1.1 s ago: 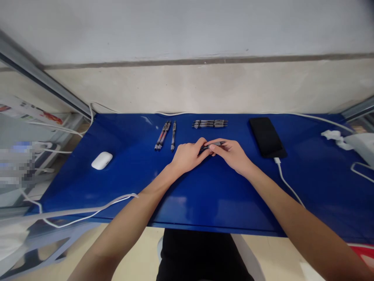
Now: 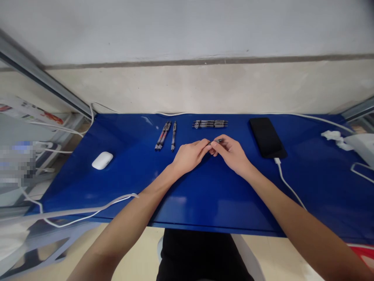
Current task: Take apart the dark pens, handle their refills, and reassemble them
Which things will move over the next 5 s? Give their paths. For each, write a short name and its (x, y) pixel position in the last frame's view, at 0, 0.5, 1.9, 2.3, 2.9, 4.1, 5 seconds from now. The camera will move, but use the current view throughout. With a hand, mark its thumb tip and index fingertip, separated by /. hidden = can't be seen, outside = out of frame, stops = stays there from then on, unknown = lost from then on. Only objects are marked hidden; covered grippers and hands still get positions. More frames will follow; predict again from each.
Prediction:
dark gel pen: (210, 144) (211, 145) (213, 150) (211, 147) (211, 147) (203, 141) (223, 147)
left hand: (211, 147)/(208, 150) (212, 149)/(207, 152) (216, 155)/(212, 151) (211, 147)/(205, 152) (215, 152)/(211, 149) (206, 135)/(203, 139) (220, 156)/(219, 157)
right hand: (211, 143)/(212, 146) (213, 141)/(217, 152) (214, 142)/(224, 154) (212, 144)/(216, 152) (213, 143)/(221, 155) (210, 146)/(208, 142) (239, 123)/(235, 141)

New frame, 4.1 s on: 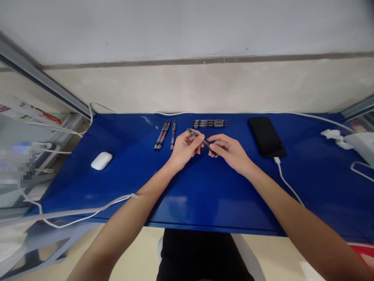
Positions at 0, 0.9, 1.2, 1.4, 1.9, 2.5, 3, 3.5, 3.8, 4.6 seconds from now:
dark gel pen: (202, 140) (223, 146) (225, 148) (226, 148) (226, 148) (225, 148) (226, 149) stops
left hand: (206, 135)/(202, 138) (220, 156)/(219, 157) (220, 157)/(218, 160) (220, 155)/(218, 159) (220, 154)/(219, 160) (221, 155)/(219, 160) (221, 155)/(219, 160) (221, 155)/(218, 161) stops
right hand: (210, 145)/(208, 141) (238, 122)/(235, 141) (243, 122)/(240, 140) (242, 124)/(242, 141) (240, 127)/(243, 141) (239, 126)/(241, 142) (238, 127)/(241, 143) (238, 128)/(241, 143) (239, 127)/(241, 143) (236, 130)/(240, 144)

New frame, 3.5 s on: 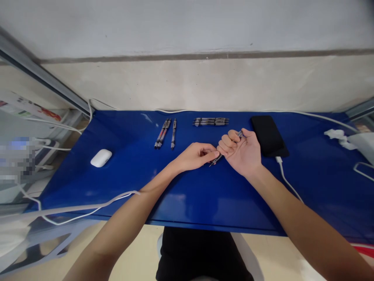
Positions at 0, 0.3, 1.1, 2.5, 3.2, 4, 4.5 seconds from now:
dark gel pen: (226, 148) (226, 148) (226, 150) (224, 150) (221, 148) (219, 146) (218, 146)
right hand: (240, 126)/(243, 141) (241, 125)/(242, 142) (238, 128)/(242, 142) (236, 123)/(236, 141) (233, 124)/(227, 142) (235, 122)/(223, 141) (235, 122)/(222, 141)

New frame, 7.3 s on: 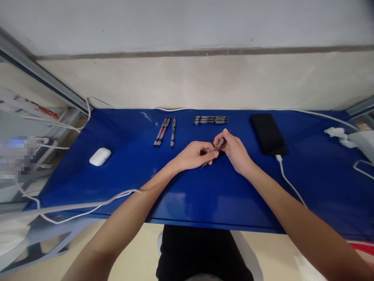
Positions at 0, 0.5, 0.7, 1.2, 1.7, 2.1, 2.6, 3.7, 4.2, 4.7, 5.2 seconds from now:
dark gel pen: (214, 151) (215, 148) (218, 141) (210, 136) (226, 136) (228, 138) (229, 138) (228, 139) (229, 139) (229, 139) (228, 136)
left hand: (221, 154)/(215, 161) (220, 151)/(215, 158) (217, 146)/(213, 154) (209, 139)/(203, 143) (214, 142)/(210, 151) (217, 147)/(213, 157) (218, 146)/(213, 158) (218, 147)/(215, 157) (219, 148)/(215, 156) (218, 149)/(216, 156) (216, 144)/(213, 151)
right hand: (224, 127)/(217, 144) (227, 126)/(217, 144) (225, 126)/(216, 141) (225, 127)/(218, 137) (243, 118)/(234, 132) (240, 124)/(242, 135) (241, 124)/(243, 135) (241, 124)/(243, 135) (242, 124)/(244, 135) (243, 124)/(245, 135) (245, 119)/(239, 131)

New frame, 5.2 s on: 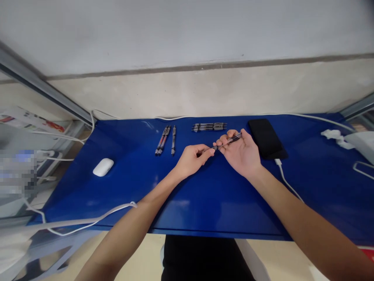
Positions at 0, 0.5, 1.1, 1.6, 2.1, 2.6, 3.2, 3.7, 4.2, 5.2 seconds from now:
dark gel pen: (227, 142) (230, 146) (197, 138) (170, 129) (165, 136) (166, 137) hidden hidden hidden (162, 140)
dark gel pen: (210, 129) (210, 129) (210, 129) (210, 129) (210, 129) (210, 129) (210, 129) (210, 129) (209, 131) (210, 145)
left hand: (215, 150)/(213, 157) (220, 156)/(215, 166) (196, 131)/(196, 141) (171, 130)/(170, 123) (170, 137)/(167, 128) (180, 138)/(171, 127) (175, 136)/(169, 121) (173, 136)/(179, 128) (180, 137)/(177, 128) (205, 149)/(207, 141)
right hand: (241, 126)/(237, 138) (248, 126)/(239, 145) (212, 145)/(212, 150) (213, 146)/(210, 144) (215, 144)/(213, 149) (213, 146)/(212, 152) (214, 147)/(211, 154) (215, 146)/(210, 148) (218, 144)/(214, 135) (217, 145)/(213, 145)

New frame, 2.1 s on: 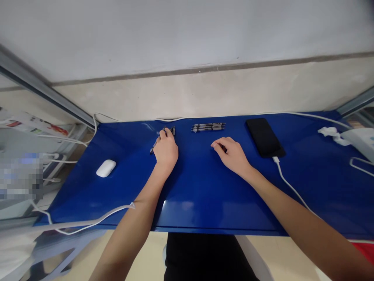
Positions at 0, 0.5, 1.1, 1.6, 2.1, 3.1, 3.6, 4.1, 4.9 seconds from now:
dark gel pen: (209, 130) (209, 130) (209, 130) (209, 130) (209, 131) (210, 145) (209, 149) (209, 149) (212, 146)
left hand: (171, 138)/(167, 129) (180, 138)/(171, 128) (175, 137)/(169, 123) (174, 137)/(179, 129) (180, 137)/(177, 129) (204, 148)/(206, 141) (207, 152)/(203, 152) (208, 150)/(204, 154) (209, 148)/(205, 149)
right hand: (214, 144)/(212, 148) (213, 145)/(211, 152) (213, 146)/(210, 153) (214, 146)/(209, 147) (217, 144)/(213, 135) (216, 144)/(212, 144) (211, 151)/(208, 149) (212, 150)/(209, 150) (215, 142)/(218, 149)

